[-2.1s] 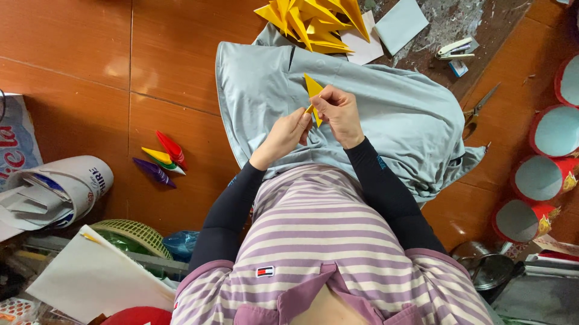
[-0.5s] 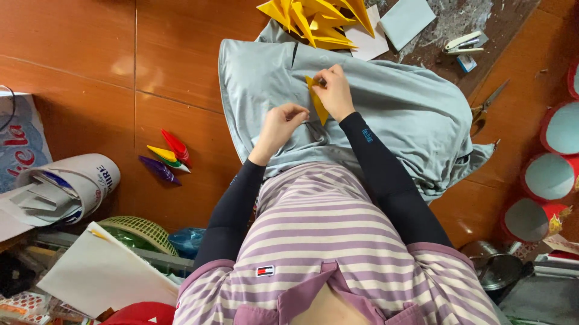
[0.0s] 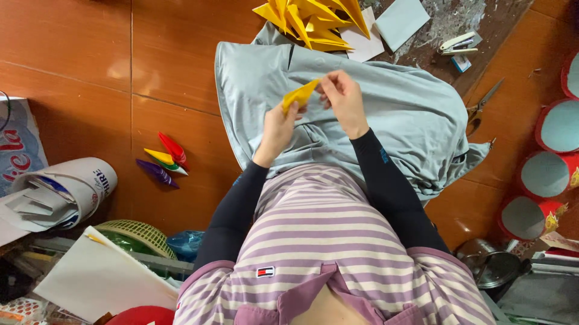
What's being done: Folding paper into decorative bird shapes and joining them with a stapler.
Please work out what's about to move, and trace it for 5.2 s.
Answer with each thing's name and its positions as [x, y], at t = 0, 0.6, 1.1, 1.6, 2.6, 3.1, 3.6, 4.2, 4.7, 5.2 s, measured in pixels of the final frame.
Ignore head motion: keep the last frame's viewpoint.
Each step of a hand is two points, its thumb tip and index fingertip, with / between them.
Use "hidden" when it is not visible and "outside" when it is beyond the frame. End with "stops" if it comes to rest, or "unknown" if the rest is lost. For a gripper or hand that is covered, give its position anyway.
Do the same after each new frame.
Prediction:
folded yellow paper piece: [299, 95] [294, 120] [296, 135] [310, 103] [305, 114] [299, 127] [302, 100] [303, 85] [319, 94] [305, 115]
left hand: [296, 103]/[302, 98] [285, 119]/[298, 113] [306, 124]/[311, 131] [309, 113]/[318, 107] [306, 110]/[307, 126] [300, 116]/[302, 116] [292, 111]/[297, 110] [296, 97]/[299, 91] [303, 108]/[307, 88] [291, 102]/[299, 108]
right hand: [324, 81]/[321, 81] [320, 108]/[317, 106] [317, 119]/[312, 122] [312, 102]/[308, 104] [339, 79]/[333, 83] [305, 107]/[304, 109] [321, 95]/[318, 92] [303, 114]/[301, 113] [318, 101]/[314, 98] [321, 102]/[317, 104]

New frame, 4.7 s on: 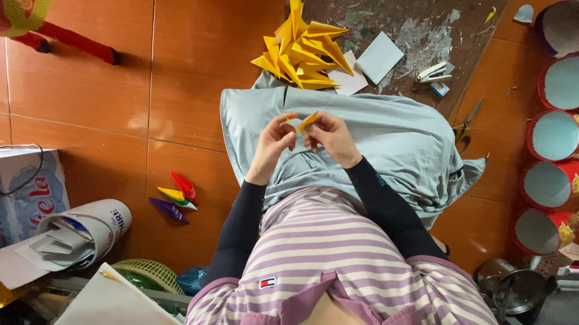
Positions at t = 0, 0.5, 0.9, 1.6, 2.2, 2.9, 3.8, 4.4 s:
small white stapler: [434, 72] [434, 72] [434, 72] [434, 72] [442, 52] [387, 80] [312, 142] [348, 131]
folded yellow paper piece: [308, 121] [296, 140] [293, 128] [305, 110] [285, 112] [306, 104] [317, 131] [302, 136]
left hand: [294, 134]/[296, 116] [283, 129]/[291, 134] [294, 130]/[292, 120] [291, 130]/[296, 132] [273, 125]/[276, 128] [291, 117]/[296, 120] [294, 140]/[296, 133] [281, 74]/[279, 68]
right hand: [308, 127]/[304, 125] [309, 127]/[306, 129] [298, 138]/[301, 138] [304, 133]/[307, 121] [411, 43]/[452, 32] [401, 77]/[383, 61] [309, 136]/[309, 142] [354, 116]/[336, 118]

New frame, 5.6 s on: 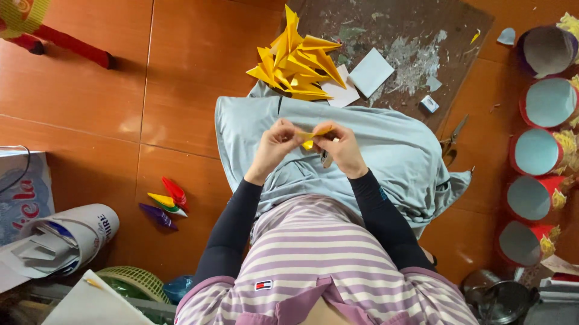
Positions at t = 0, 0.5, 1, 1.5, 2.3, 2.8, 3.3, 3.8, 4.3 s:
small white stapler: [327, 155] [327, 164] [327, 167] [331, 141] [317, 144] [316, 146] [348, 144] [352, 150] hidden
folded yellow paper piece: [313, 134] [312, 138] [306, 136] [321, 123] [322, 133] [324, 140] [310, 141] stops
left hand: [302, 143]/[306, 131] [294, 132]/[299, 136] [305, 140]/[301, 128] [307, 142]/[310, 143] [299, 135]/[301, 130] [302, 144]/[304, 139] [290, 105]/[291, 101] [297, 68]/[296, 66] [305, 120]/[312, 113]
right hand: [318, 139]/[317, 135] [327, 132]/[321, 133] [307, 150]/[309, 147] [315, 140]/[322, 132] [313, 143]/[312, 139] [315, 144]/[313, 149] [353, 134]/[342, 132] [344, 144]/[344, 141] [328, 131]/[319, 118]

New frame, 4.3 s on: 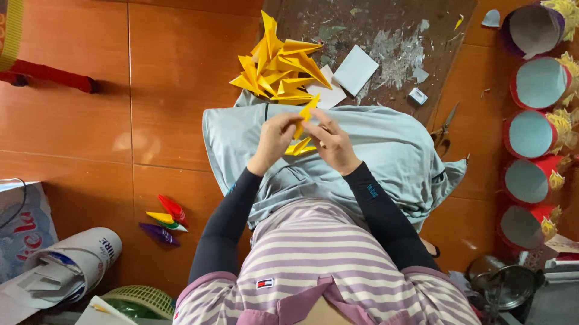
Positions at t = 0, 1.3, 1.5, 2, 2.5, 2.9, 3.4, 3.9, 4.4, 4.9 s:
small white stapler: hidden [326, 145] [321, 144] [327, 135] [313, 136] [312, 145] [352, 141] [338, 145] [326, 135] [327, 150]
folded yellow paper piece: [307, 113] [302, 128] [302, 123] [313, 112] [309, 120] [319, 135] [306, 139] stops
folded yellow paper piece: hidden hidden hidden hidden hidden hidden hidden [307, 88] [301, 124] [309, 126]
left hand: [292, 124]/[299, 117] [305, 137]/[302, 126] [302, 134]/[304, 121] [298, 129]/[303, 133] [292, 130]/[294, 127] [297, 143]/[299, 136] [286, 122]/[287, 117] [295, 96]/[295, 92] [289, 125]/[296, 116] [291, 132]/[291, 129]
right hand: [316, 133]/[305, 122] [308, 148]/[309, 144] [305, 145]/[303, 140] [310, 133]/[318, 118] [314, 134]/[315, 118] [310, 144]/[309, 146] [356, 134]/[344, 134] [332, 147]/[326, 138] [310, 134]/[310, 127] [322, 125]/[318, 123]

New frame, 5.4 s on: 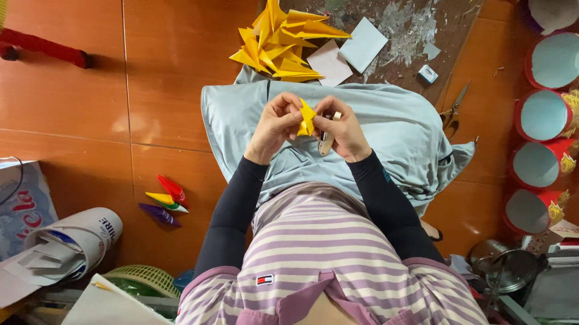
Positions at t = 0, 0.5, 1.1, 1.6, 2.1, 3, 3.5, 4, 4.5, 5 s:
small white stapler: [328, 135] [326, 127] [319, 128] [327, 117] [318, 124] [352, 131] [349, 142] [313, 132] [322, 140] [319, 132]
folded yellow paper piece: [307, 116] [301, 106] [299, 97] [313, 90] [318, 104] [305, 141] stops
folded yellow paper piece: hidden hidden hidden hidden hidden hidden [251, 40] [294, 107] [303, 112] [294, 113]
left hand: [300, 113]/[301, 107] [305, 113]/[300, 105] [300, 115]/[303, 98] [298, 114]/[305, 117] [295, 119]/[297, 111] [279, 114]/[282, 102] [253, 56]/[247, 53] [288, 127]/[285, 111] [282, 114]/[286, 115] [299, 119]/[296, 110]
right hand: [316, 118]/[318, 113] [307, 126]/[309, 122] [302, 127]/[302, 123] [310, 117]/[317, 92] [318, 121]/[317, 112] [352, 118]/[339, 117] [341, 129]/[340, 125] [302, 107]/[300, 108] [322, 107]/[312, 106] [300, 130]/[301, 127]

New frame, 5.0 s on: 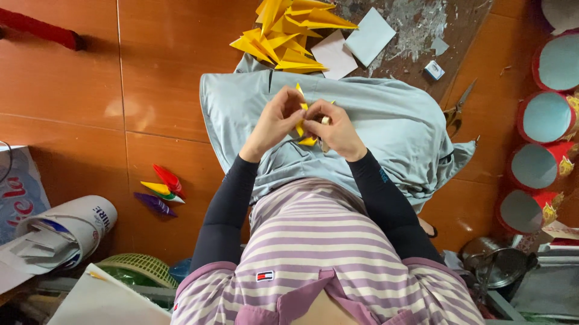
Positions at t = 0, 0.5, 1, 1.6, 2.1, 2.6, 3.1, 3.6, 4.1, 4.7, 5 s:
small white stapler: [325, 126] [331, 114] [333, 120] [320, 122] [358, 126] [347, 128] [344, 122] [337, 119] [337, 134] [332, 133] [328, 118]
folded yellow paper piece: [301, 106] [318, 91] [311, 88] [333, 111] [316, 117] [316, 117] [316, 117] [316, 117] [316, 117] hidden hidden
folded yellow paper piece: hidden hidden hidden hidden hidden hidden [292, 66] [330, 103] [320, 98] [308, 105] [314, 93]
left hand: [305, 112]/[302, 103] [303, 115]/[310, 116] [294, 105]/[299, 106] [304, 120]/[308, 111] [290, 105]/[293, 101] [276, 63]/[274, 57] [290, 69]/[292, 64] [304, 113]/[315, 100] [301, 104]/[304, 105] [308, 109]/[304, 99] [307, 106]/[308, 88]
right hand: [305, 124]/[307, 121] [312, 114]/[320, 105] [344, 105]/[329, 98] [317, 120]/[314, 121] [356, 123]/[351, 128] [354, 120]/[342, 117] [328, 118]/[331, 110] [322, 106]/[323, 101] [338, 101]/[331, 90] [312, 118]/[315, 116] [310, 121]/[312, 118]

